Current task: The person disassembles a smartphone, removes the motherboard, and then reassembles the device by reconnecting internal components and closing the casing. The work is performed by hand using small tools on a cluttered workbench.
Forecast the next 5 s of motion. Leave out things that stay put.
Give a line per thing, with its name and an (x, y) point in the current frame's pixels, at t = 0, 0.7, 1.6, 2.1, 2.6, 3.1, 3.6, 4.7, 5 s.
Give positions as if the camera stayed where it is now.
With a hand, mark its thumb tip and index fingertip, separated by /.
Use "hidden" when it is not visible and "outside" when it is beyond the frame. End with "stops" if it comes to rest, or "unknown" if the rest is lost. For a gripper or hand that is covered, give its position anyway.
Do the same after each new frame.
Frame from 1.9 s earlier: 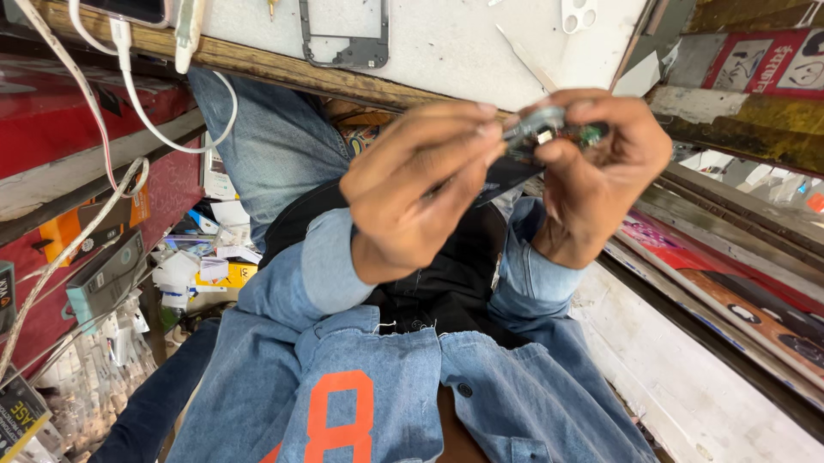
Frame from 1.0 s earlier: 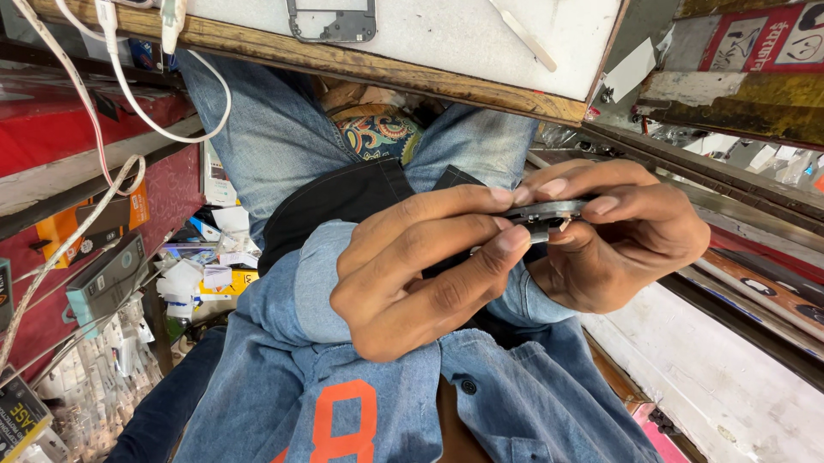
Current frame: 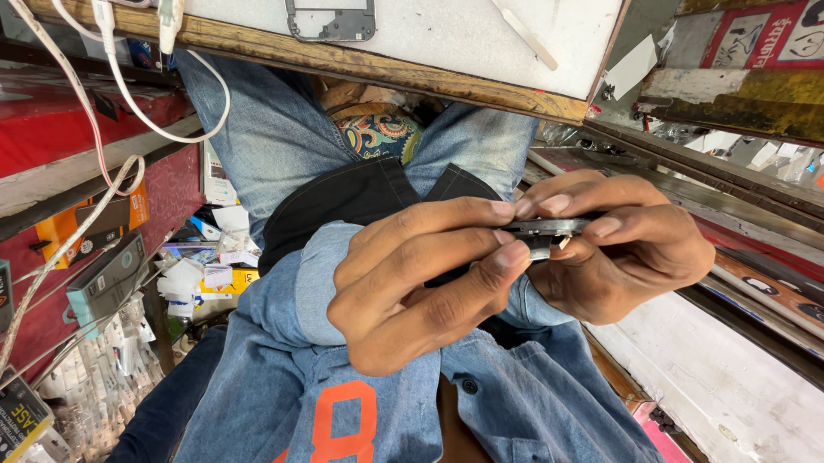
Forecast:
opened smartphone with exposed battery and board: (543, 231) (551, 253) (547, 249) (545, 245) (541, 239) (554, 249) (571, 289) (561, 272) (560, 265)
small silver metal shield plate: (539, 253) (551, 282) (546, 276) (546, 270) (542, 264) (533, 270) (547, 337) (572, 308) (580, 292)
left hand: (531, 239)/(518, 238) (554, 284)/(528, 275) (544, 274)/(522, 270) (544, 269)/(527, 265) (540, 260)/(522, 251) (526, 255)/(506, 255) (547, 323)/(514, 315) (566, 324)/(558, 309) (564, 313)/(572, 290)
right hand: (569, 236)/(601, 217) (580, 259)/(625, 238) (576, 260)/(616, 235) (570, 256)/(605, 227) (566, 248)/(602, 222) (586, 253)/(625, 231) (634, 317)/(658, 293) (610, 318)/(650, 289) (602, 309)/(648, 278)

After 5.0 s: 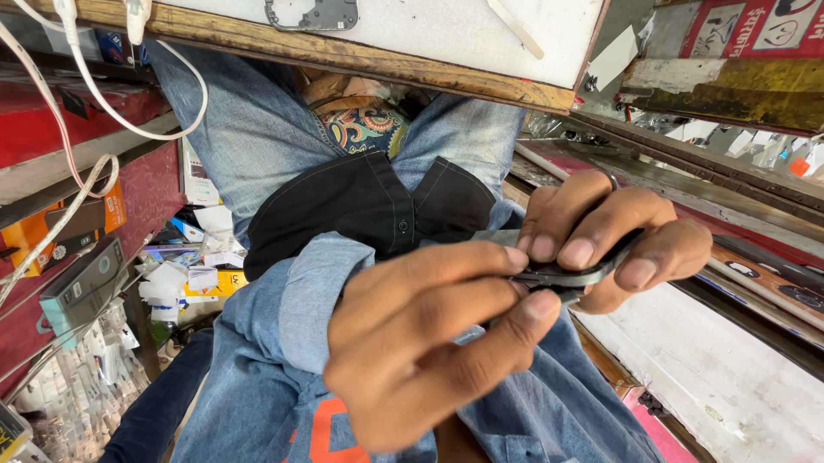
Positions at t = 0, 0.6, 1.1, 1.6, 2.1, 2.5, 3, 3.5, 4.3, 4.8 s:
opened smartphone with exposed battery and board: (547, 265) (539, 235) (553, 249) (552, 255) (534, 200) (489, 164) (475, 144) (445, 128) (419, 47) (416, 40)
small silver metal shield plate: (568, 296) (503, 235) (515, 216) (509, 218) (497, 162) (485, 102) (470, 73) (413, 97) (349, 43) (306, 7)
left hand: (552, 316)/(559, 295) (498, 231)/(481, 216) (541, 284)/(538, 231) (543, 267)/(535, 225) (520, 199)/(518, 159) (503, 146)/(492, 119) (469, 109)/(478, 82) (428, 127)/(429, 91) (413, 55)/(417, 32) outside
right hand: (590, 307)/(635, 275) (577, 236)/(620, 211) (561, 261)/(630, 249) (546, 274)/(613, 257) (555, 211)/(587, 178) (531, 139)/(546, 111) (520, 108)/(532, 66) (510, 88)/(507, 64) (468, 100)/(485, 79) (454, 100)/(480, 102)

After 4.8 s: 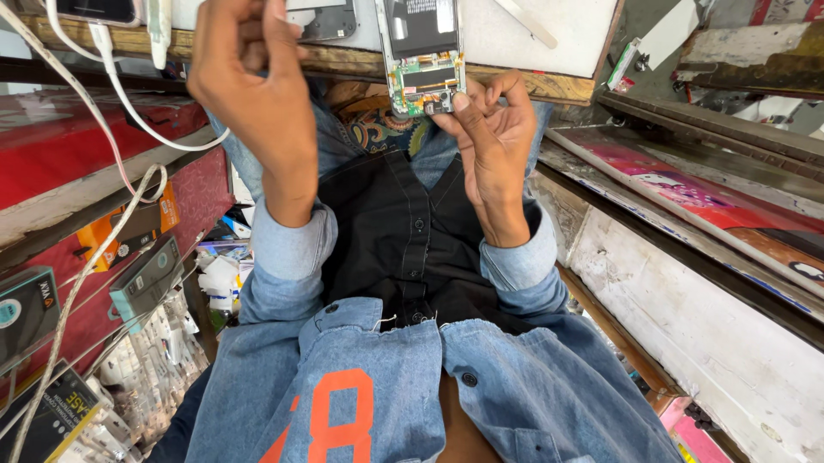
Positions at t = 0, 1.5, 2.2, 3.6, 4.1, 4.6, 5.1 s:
opened smartphone with exposed battery and board: (422, 36) (406, 45) (414, 48) stops
small silver metal shield plate: (299, 17) hidden hidden (231, 20) stops
right hand: (460, 96)/(487, 95) (435, 102)/(457, 88) (441, 108)/(449, 81) (448, 106)/(455, 77) (450, 106)/(462, 73) stops

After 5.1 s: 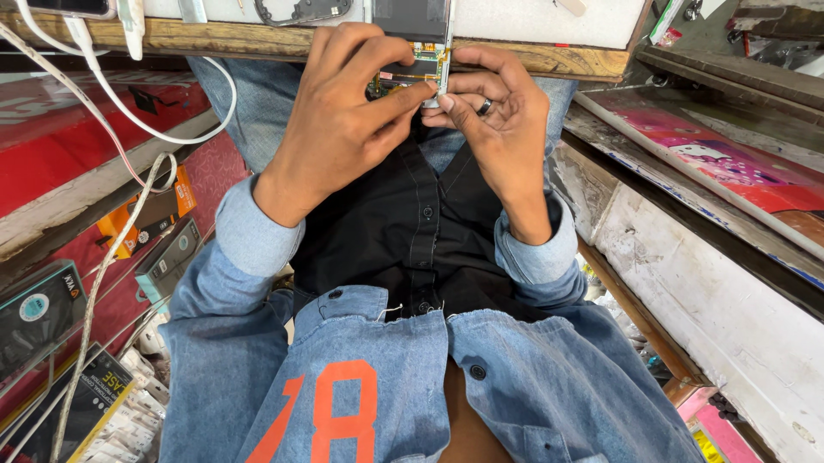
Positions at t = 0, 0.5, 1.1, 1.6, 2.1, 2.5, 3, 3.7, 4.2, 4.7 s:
left hand: (407, 113)/(417, 91) (405, 112)/(413, 93) (423, 90)/(419, 77) (410, 92)/(411, 79) (404, 116)/(419, 86) (410, 114)/(424, 87) (405, 117)/(418, 91) (408, 113)/(420, 80) (409, 118)/(419, 88) (413, 118)/(419, 83)

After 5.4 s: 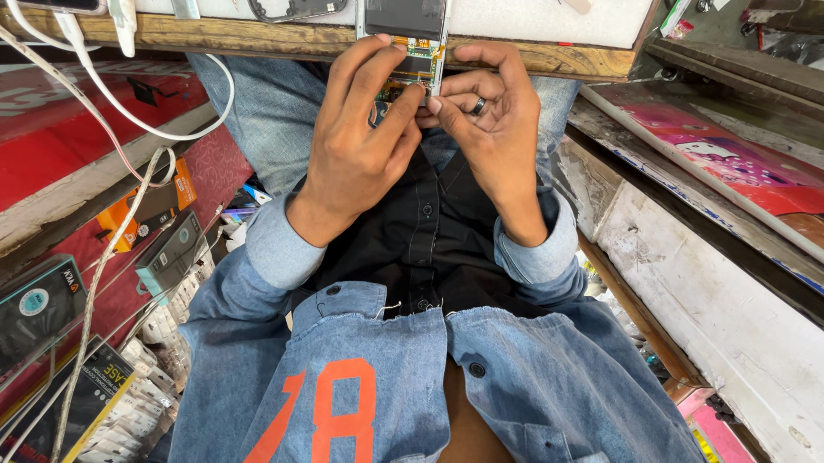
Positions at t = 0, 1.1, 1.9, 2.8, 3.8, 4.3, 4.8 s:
metal tweezers: (578, 4) hidden (375, 117) (382, 127) (405, 121) (407, 123) (417, 154)
left hand: (409, 114)/(416, 84) (376, 103)/(376, 75) (412, 91)/(399, 86) (408, 97)/(404, 97) (413, 106)/(431, 67) (414, 100)/(421, 52) (413, 169)/(435, 145)
right hand: (435, 97)/(460, 51) outside (450, 89)/(458, 45) (442, 92)/(461, 59) (443, 87)/(467, 49) (444, 86)/(468, 49) (438, 172)/(426, 171)

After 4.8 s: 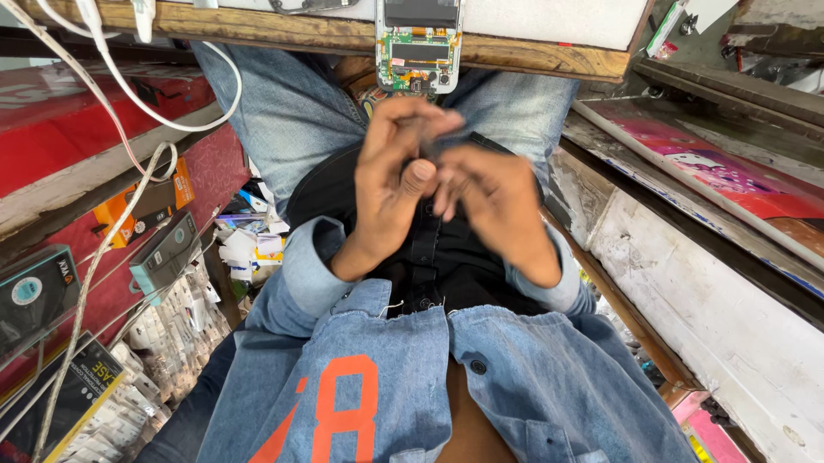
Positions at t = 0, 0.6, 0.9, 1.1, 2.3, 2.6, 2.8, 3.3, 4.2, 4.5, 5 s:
opened smartphone with exposed battery and board: (420, 19) (419, 31) (408, 31) (404, 35) (429, 81) (439, 71) (442, 65) outside outside outside outside
metal tweezers: (427, 141) (503, 62) (546, 16) outside outside outside outside outside outside outside hidden
left hand: (421, 159)/(441, 138) (450, 91)/(456, 87) (435, 88)/(444, 89) (427, 99)/(436, 101) outside/(387, 1) outside outside outside outside outside outside
right hand: (442, 166)/(431, 165) outside (584, 8)/outside (568, 44)/(578, 20) (422, 130)/(418, 62) (431, 101)/(431, 41) (431, 96)/(434, 35) (455, 38)/outside outside outside outside

